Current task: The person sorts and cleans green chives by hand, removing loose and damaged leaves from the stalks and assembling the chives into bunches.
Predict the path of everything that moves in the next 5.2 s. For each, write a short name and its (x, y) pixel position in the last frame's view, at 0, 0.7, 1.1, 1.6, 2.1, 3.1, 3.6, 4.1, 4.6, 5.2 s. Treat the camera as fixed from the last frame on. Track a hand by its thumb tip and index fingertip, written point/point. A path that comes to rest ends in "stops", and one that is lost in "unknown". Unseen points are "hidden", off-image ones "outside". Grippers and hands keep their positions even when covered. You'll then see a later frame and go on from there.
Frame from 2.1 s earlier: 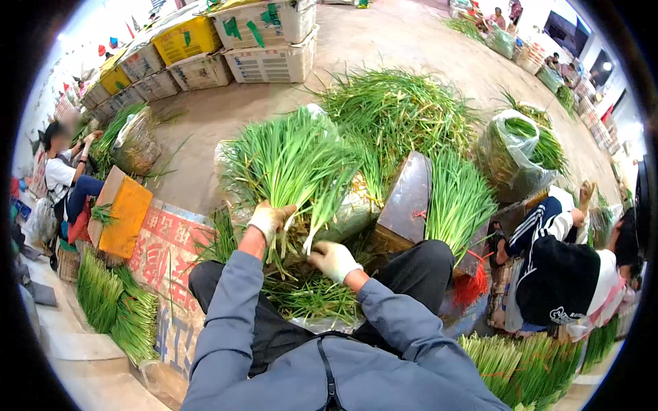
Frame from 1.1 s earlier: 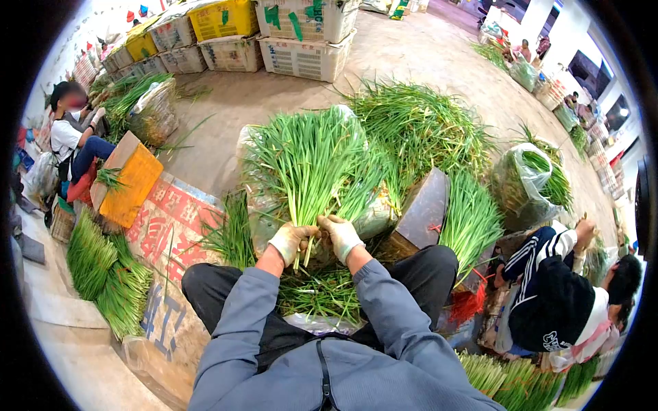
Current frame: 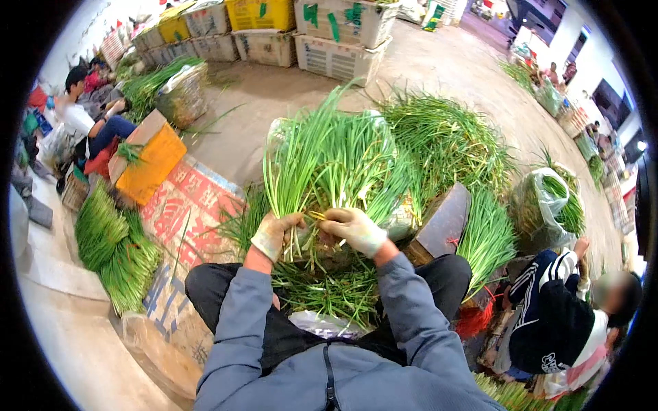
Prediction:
bunch of green chives: (288, 183) (272, 185) (276, 182) (280, 185) (292, 187) (280, 178) (328, 188) (355, 201) (338, 191) (319, 184)
left hand: (299, 214)/(301, 215) (292, 211)/(292, 217) (290, 210)/(295, 215) (292, 211)/(297, 212) (309, 219)/(306, 208) (298, 192)/(298, 194) (341, 219)/(338, 216) (360, 241)/(356, 232) (350, 219)/(349, 219) (336, 211)/(330, 206)
right hand: (323, 228)/(322, 231) (306, 258)/(312, 256) (318, 249)/(321, 234) (310, 264)/(312, 258) (308, 239)/(306, 236) (316, 282)/(323, 280) (351, 280)/(353, 277) (369, 227)/(365, 230) (368, 235)/(365, 230) (356, 232)/(351, 231)

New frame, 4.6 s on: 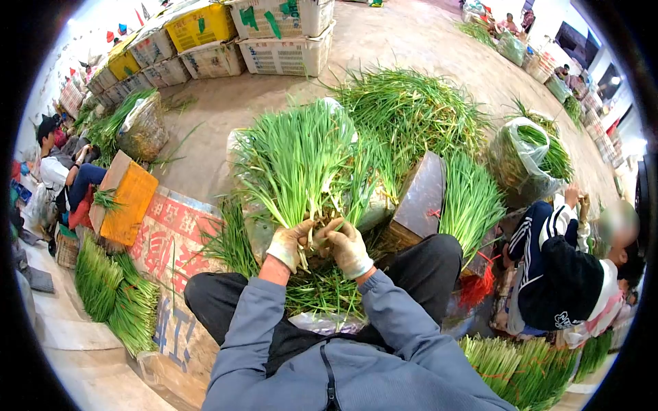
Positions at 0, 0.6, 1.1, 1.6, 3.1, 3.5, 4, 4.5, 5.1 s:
bunch of green chives: (292, 193) (271, 191) (272, 192) (261, 186) (248, 204) (250, 203) (226, 195) (264, 196) (257, 202)
left hand: (310, 219)/(311, 219) (292, 214)/(288, 210) (293, 223)/(291, 217) (289, 213)/(284, 211) (271, 233)/(268, 223) (274, 232)/(271, 229) (253, 213)/(252, 214) (291, 217)/(291, 218) (274, 228)/(275, 222)
right hand: (330, 232)/(327, 227) (317, 232)/(313, 231) (316, 216)/(307, 214) (344, 241)/(358, 238) (307, 257)/(312, 250) (287, 259)/(290, 253) (298, 212)/(309, 200) (300, 230)/(309, 229) (283, 216)/(284, 215)

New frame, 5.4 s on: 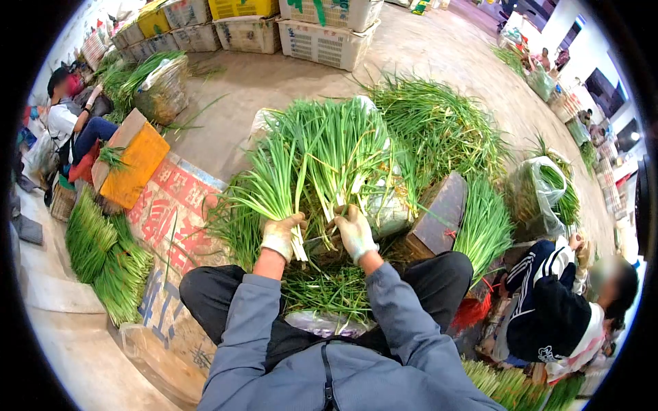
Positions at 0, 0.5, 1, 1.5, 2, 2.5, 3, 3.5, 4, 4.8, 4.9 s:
bunch of green chives: (278, 190) (297, 180) (283, 186) (270, 227) (229, 252) (532, 248) (485, 248) (498, 255) stops
left hand: (301, 216)/(299, 214) (325, 206)/(319, 207) (302, 212)/(303, 210) (286, 264)/(291, 247) (248, 299)/(245, 277) (384, 310)/(394, 288) (380, 286)/(383, 265) (470, 248)/(477, 231) (456, 276)/(450, 274) (465, 265)/(458, 259) (464, 254)/(451, 250)
right hand: (336, 217)/(337, 216) (329, 217)/(330, 222) (341, 313)/(341, 309) (325, 233)/(326, 229) (295, 312)/(288, 260) (515, 234)/(507, 234) (484, 256)/(491, 264) (481, 274)/(491, 276) (488, 272)/(505, 277) (459, 270)/(459, 260) (458, 273)/(457, 268)

